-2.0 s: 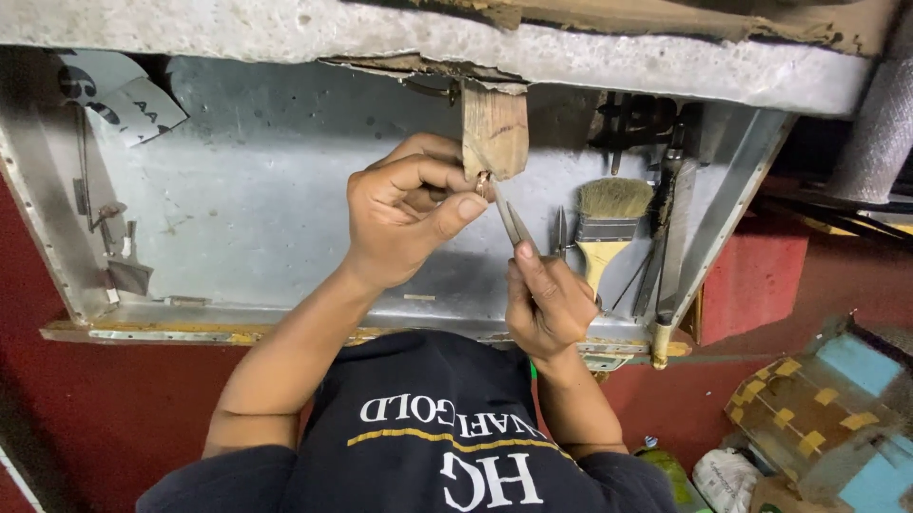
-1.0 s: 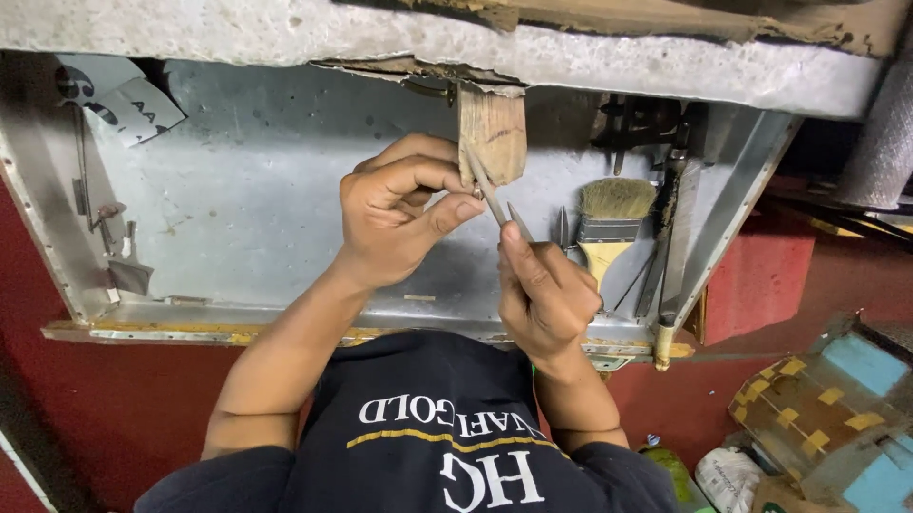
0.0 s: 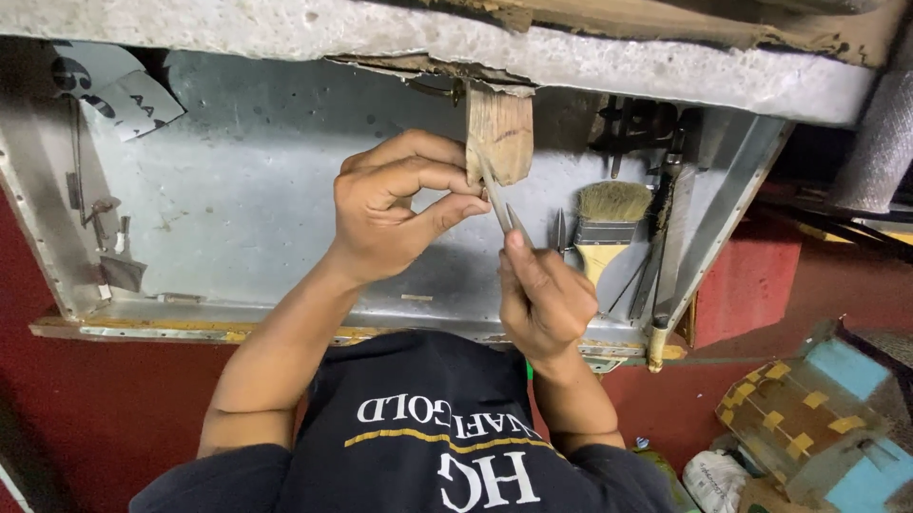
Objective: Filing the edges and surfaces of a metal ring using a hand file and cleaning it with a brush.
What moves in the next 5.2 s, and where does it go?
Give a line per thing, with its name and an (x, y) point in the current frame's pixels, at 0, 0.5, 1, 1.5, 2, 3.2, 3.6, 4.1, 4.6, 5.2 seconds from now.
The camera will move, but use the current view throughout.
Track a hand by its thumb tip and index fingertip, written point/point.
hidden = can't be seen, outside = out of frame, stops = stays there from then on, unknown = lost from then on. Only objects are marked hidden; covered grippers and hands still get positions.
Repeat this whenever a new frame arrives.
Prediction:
metal hand file: (501, 209) (496, 198) (499, 198) (509, 242) (514, 222) (492, 231) (489, 218) (499, 225) (490, 205) (485, 199)
left hand: (484, 197)/(477, 188) (485, 193)/(475, 187) (487, 196)/(477, 190) (487, 197)/(476, 189) (480, 195)/(474, 186) (467, 193)/(465, 192) (469, 190)/(460, 191) (466, 191)/(462, 192) (466, 187)/(459, 193) (462, 184)/(455, 189)
right hand: (511, 252)/(508, 238) (512, 243)/(505, 228) (514, 244)/(506, 230) (522, 274)/(516, 264) (527, 263)/(522, 250) (515, 268)/(504, 256) (516, 257)/(504, 245) (531, 263)/(511, 250) (515, 249)/(502, 234) (514, 243)/(495, 226)

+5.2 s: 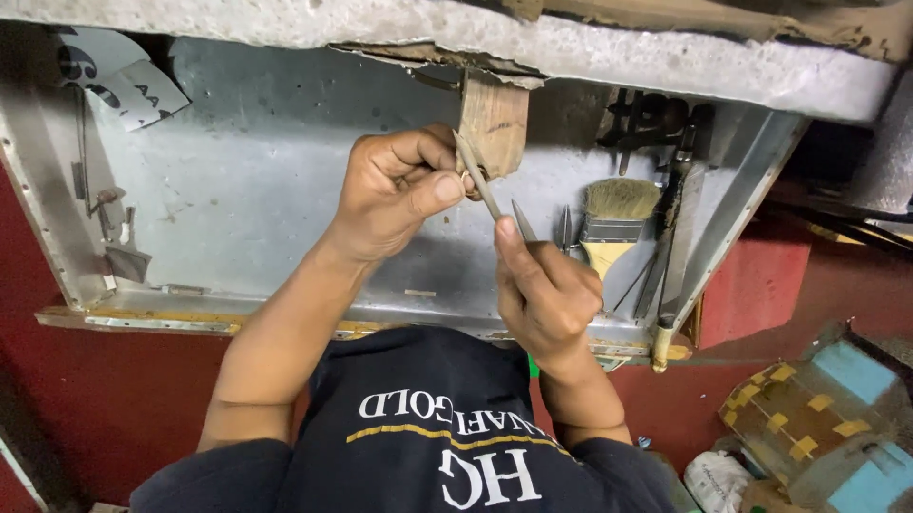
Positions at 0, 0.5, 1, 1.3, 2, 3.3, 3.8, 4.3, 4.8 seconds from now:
metal hand file: (486, 197) (498, 213) (486, 197) (502, 217) (492, 206) (501, 212) (483, 188) (492, 204) (509, 205)
right hand: (515, 241)/(496, 224) (519, 256)/(507, 240) (503, 239)/(490, 223) (516, 262)/(513, 245) (504, 256)/(496, 242) (519, 262)/(509, 246) (507, 247)/(494, 224) (518, 259)/(507, 238) (515, 254)/(528, 239)

